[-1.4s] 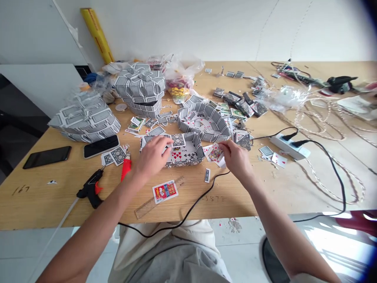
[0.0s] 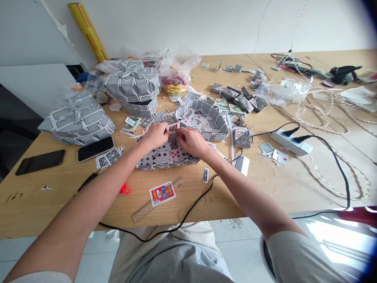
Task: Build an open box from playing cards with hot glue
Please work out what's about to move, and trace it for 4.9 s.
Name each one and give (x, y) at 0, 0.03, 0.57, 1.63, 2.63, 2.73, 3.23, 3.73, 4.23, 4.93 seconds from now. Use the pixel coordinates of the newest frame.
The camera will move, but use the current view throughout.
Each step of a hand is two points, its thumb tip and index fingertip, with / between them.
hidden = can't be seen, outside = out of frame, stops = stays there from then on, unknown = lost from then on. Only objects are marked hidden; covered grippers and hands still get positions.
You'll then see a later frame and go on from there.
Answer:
clear plastic ruler: (157, 200) (157, 200) (157, 200) (149, 118) (170, 112) (170, 110) (171, 117) (172, 118) (172, 118) (168, 117)
left hand: (170, 133)/(168, 134) (170, 133)/(168, 134) (172, 150)/(166, 156) (164, 119)/(158, 120) (176, 119)/(174, 119) (177, 119)/(175, 119) (171, 118)/(170, 120) (170, 118)/(167, 120) (175, 124)/(172, 125) (171, 117)/(167, 120)
right hand: (180, 139)/(176, 136) (180, 139)/(176, 137) (179, 133)/(180, 128) (181, 129)/(174, 124) (183, 127)/(178, 129) (183, 128)/(179, 129) (181, 127)/(178, 129) (182, 129)/(179, 130) (183, 132)/(179, 129) (179, 134)/(179, 131)

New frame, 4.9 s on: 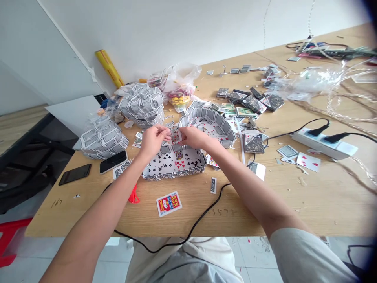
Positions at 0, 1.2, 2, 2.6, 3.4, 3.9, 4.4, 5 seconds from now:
clear plastic ruler: (170, 129) (173, 128) (169, 120) (171, 123) (189, 195) stops
red-suit face card: (176, 135) (176, 135) (176, 135) (175, 139) (176, 143) (171, 144) (172, 142) (176, 158)
left hand: (172, 129)/(169, 132) (174, 134)/(172, 136) (175, 140)/(176, 143) (175, 139)/(175, 143) (173, 202)/(172, 210) (167, 151)/(169, 146) (170, 148)/(171, 152) (176, 168)/(166, 172)
right hand: (183, 144)/(182, 141) (182, 142)/(181, 142) (178, 142)/(177, 138) (179, 142)/(175, 139) (178, 142)/(176, 145) (179, 142)/(176, 144) (180, 141)/(177, 143) (167, 168)/(174, 165)

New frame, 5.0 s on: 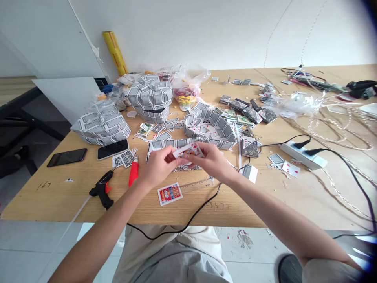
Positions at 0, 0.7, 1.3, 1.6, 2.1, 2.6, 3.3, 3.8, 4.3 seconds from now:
red-suit face card: (187, 150) (193, 192) (186, 199) (189, 200) (186, 200) (182, 199) (228, 159) (224, 158) (224, 158)
left hand: (186, 159)/(174, 163) (161, 184)/(163, 193) (177, 194)/(176, 205) (183, 199)/(183, 203) (179, 195)/(184, 204) (176, 196)/(180, 208) (173, 195)/(175, 209) (176, 198)/(175, 212) (178, 205)/(165, 218)
right hand: (182, 157)/(186, 157) (185, 190)/(187, 194) (180, 195)/(184, 202) (185, 194)/(190, 202) (184, 193)/(188, 202) (180, 194)/(186, 204) (233, 163)/(236, 154) (220, 162)/(223, 156) (215, 164)/(214, 162)

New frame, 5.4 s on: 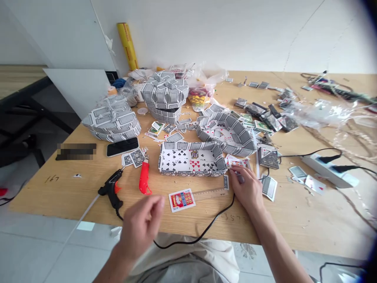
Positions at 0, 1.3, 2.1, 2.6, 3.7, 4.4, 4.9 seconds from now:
red utility knife: (144, 175) (161, 138) (158, 141) stops
playing card with dark patterned back: (137, 157) (137, 157) (137, 157) (139, 158) (182, 218) (181, 203) (181, 202)
left hand: (162, 202)/(165, 203) (158, 142)/(158, 139) (144, 147)/(142, 150) (142, 163)/(142, 155) (175, 212)/(180, 216) (169, 188)/(170, 197) (170, 192)/(170, 201)
right hand: (231, 171)/(229, 170) (235, 173)/(232, 172) (202, 210)/(188, 205) (184, 198)/(178, 199) (188, 222)/(184, 210) (184, 207)/(179, 202) (185, 204)/(179, 199)

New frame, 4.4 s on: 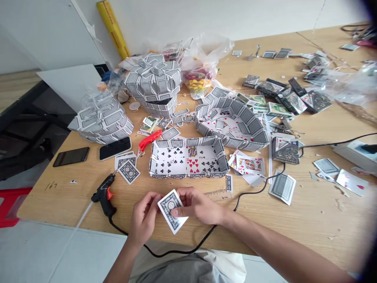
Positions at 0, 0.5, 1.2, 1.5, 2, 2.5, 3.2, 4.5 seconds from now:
playing card with dark patterned back: (173, 211) (174, 209) (176, 202) (175, 204) (174, 202) (175, 205) (174, 209) (172, 203)
right hand: (172, 221)/(170, 210) (173, 217)/(170, 207) (173, 205)/(171, 201) (172, 208)/(169, 200) (171, 208)/(168, 200) (171, 210)/(166, 203) (171, 211)/(169, 209) (169, 210)/(168, 205)

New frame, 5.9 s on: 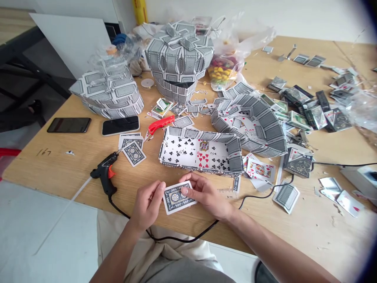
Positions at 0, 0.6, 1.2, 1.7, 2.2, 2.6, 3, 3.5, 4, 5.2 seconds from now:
right hand: (182, 190)/(180, 184) (183, 188)/(180, 185) (181, 194)/(179, 190) (180, 195)/(180, 191) (205, 194)/(207, 203) (196, 109)/(189, 110) (197, 110)/(191, 105) (175, 126)/(176, 117) (171, 131)/(172, 129) (172, 129)/(171, 129)

